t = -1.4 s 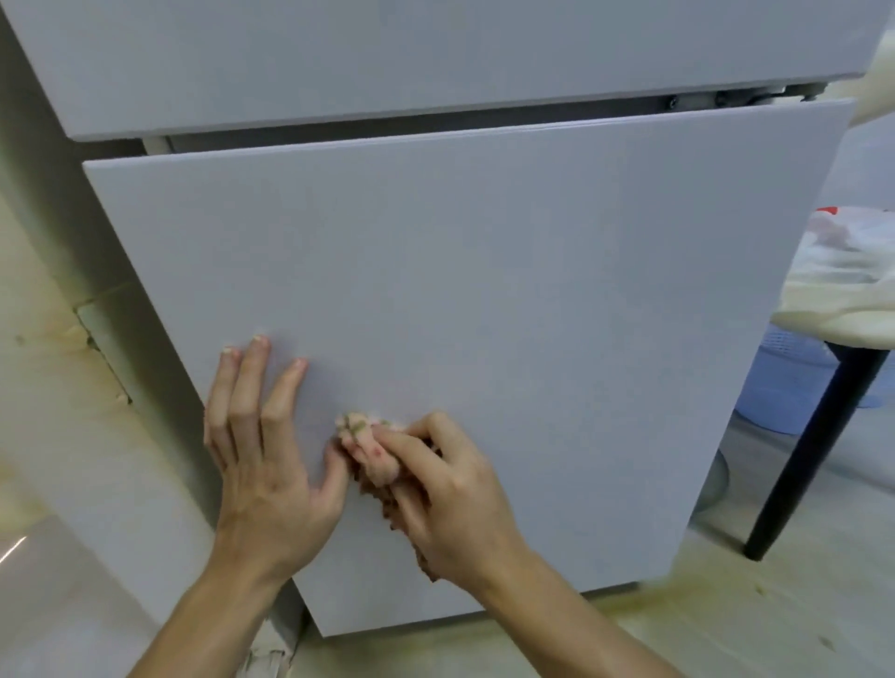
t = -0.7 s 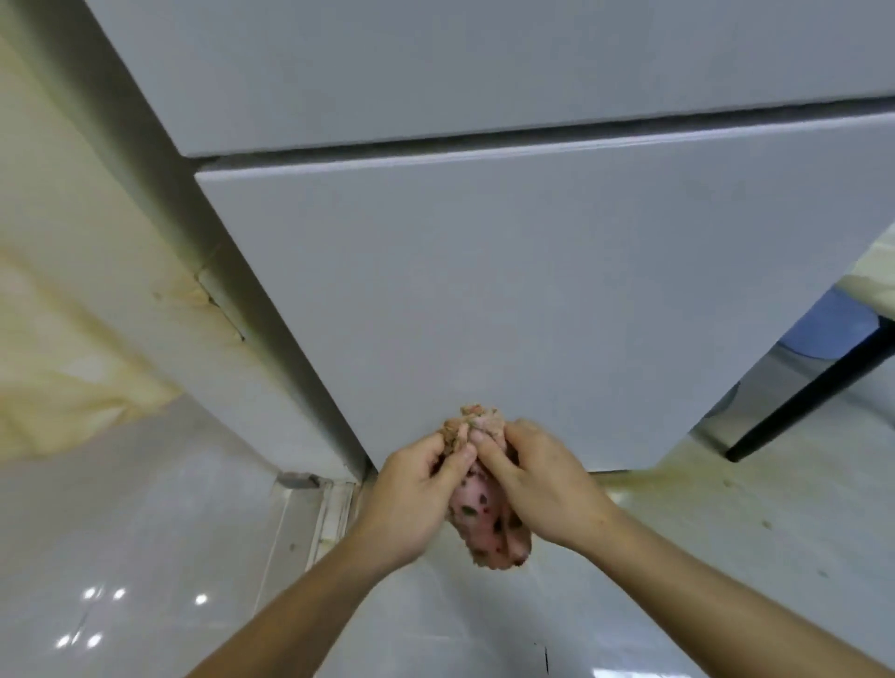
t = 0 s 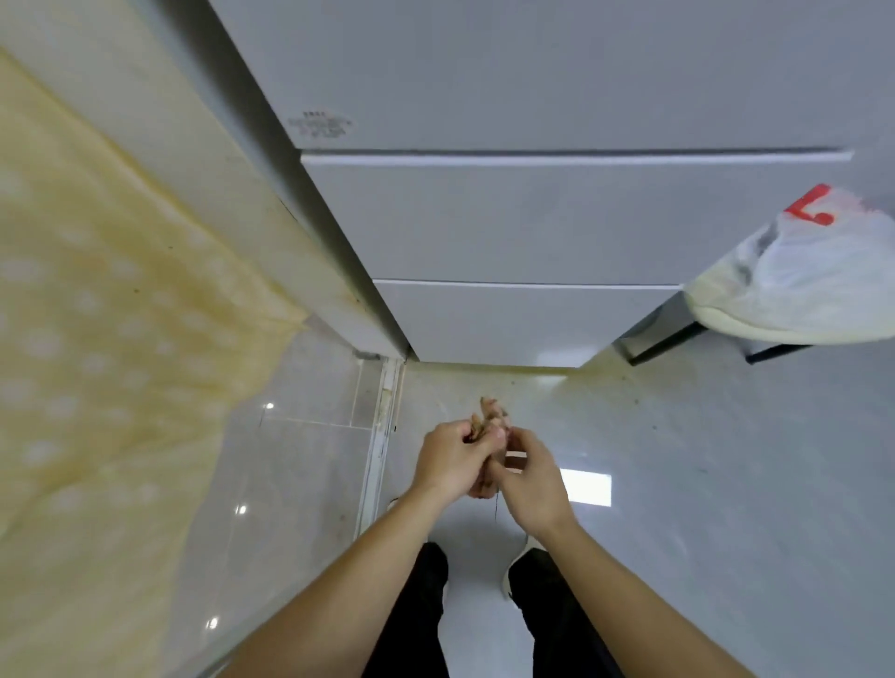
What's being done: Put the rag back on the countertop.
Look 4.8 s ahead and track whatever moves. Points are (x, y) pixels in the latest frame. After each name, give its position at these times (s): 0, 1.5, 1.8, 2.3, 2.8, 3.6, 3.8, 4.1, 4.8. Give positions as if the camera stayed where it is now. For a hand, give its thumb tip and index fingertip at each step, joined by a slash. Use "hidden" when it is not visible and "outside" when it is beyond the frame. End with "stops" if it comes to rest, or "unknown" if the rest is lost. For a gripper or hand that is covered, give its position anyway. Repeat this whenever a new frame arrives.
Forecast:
pink rag with leaf pattern: (488, 445) outside outside outside outside outside outside outside outside
left hand: (501, 427)/(488, 453) (742, 385)/(763, 394) outside outside outside outside outside outside outside
right hand: (493, 457)/(492, 441) outside outside outside outside outside outside outside outside

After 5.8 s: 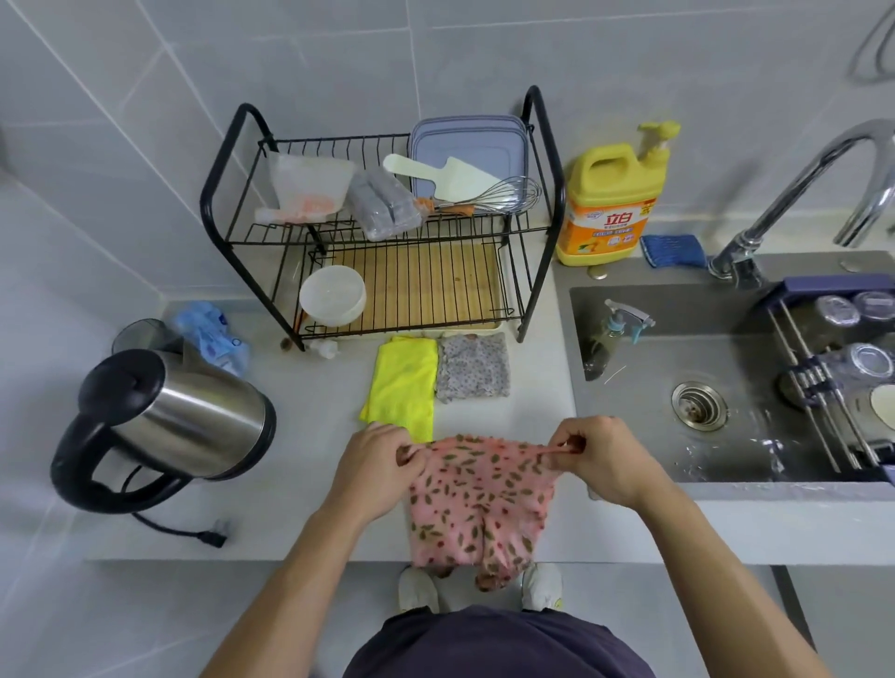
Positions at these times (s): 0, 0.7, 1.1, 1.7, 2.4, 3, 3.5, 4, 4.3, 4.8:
pink rag with leaf pattern: (480, 503) (493, 409) (507, 495) (503, 462) (500, 460) (497, 449) (495, 437) (501, 436) (506, 476) (489, 465)
left hand: (424, 451)/(396, 467) (386, 429)/(369, 424) (406, 556)/(402, 543) (417, 445)/(407, 430) (424, 492)/(421, 497) (391, 435)/(396, 433) (392, 438)/(397, 427) (398, 439)/(393, 439) (393, 437)/(395, 434) (407, 489)/(407, 475)
right hand: (548, 462)/(553, 463) (587, 416)/(602, 417) (615, 560)/(621, 570) (580, 440)/(599, 417) (575, 495)/(580, 499) (593, 432)/(597, 416) (607, 431)/(609, 420) (625, 425)/(626, 422) (612, 422)/(610, 415) (572, 472)/(585, 475)

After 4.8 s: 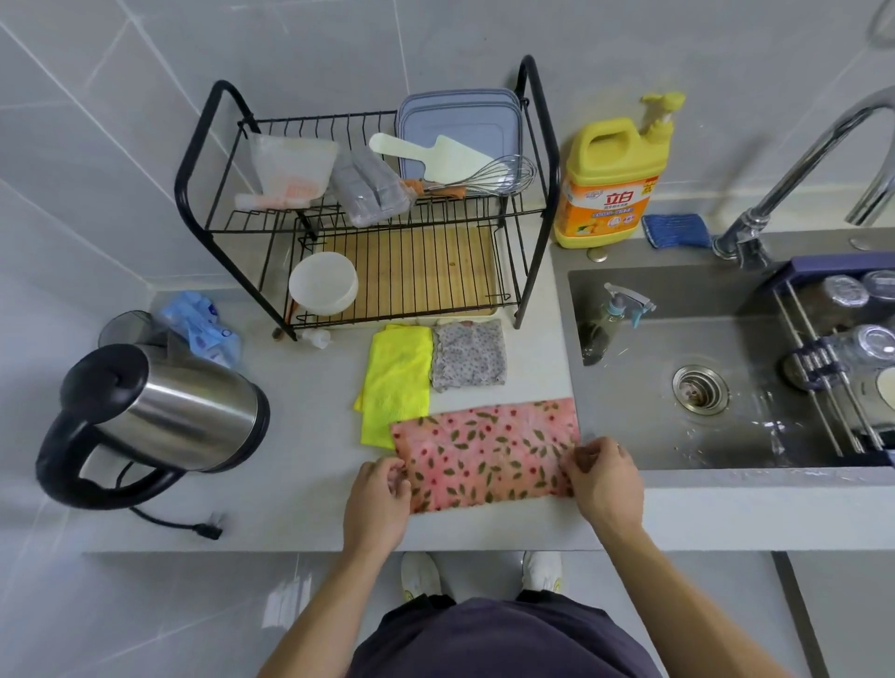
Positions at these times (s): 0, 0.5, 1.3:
pink rag with leaf pattern: (485, 454) (452, 458) (443, 461)
left hand: (402, 480)/(402, 465) (413, 462)/(424, 461) (414, 487)/(415, 464)
right hand: (569, 460)/(583, 463) (474, 460)/(480, 456) (491, 488)/(497, 474)

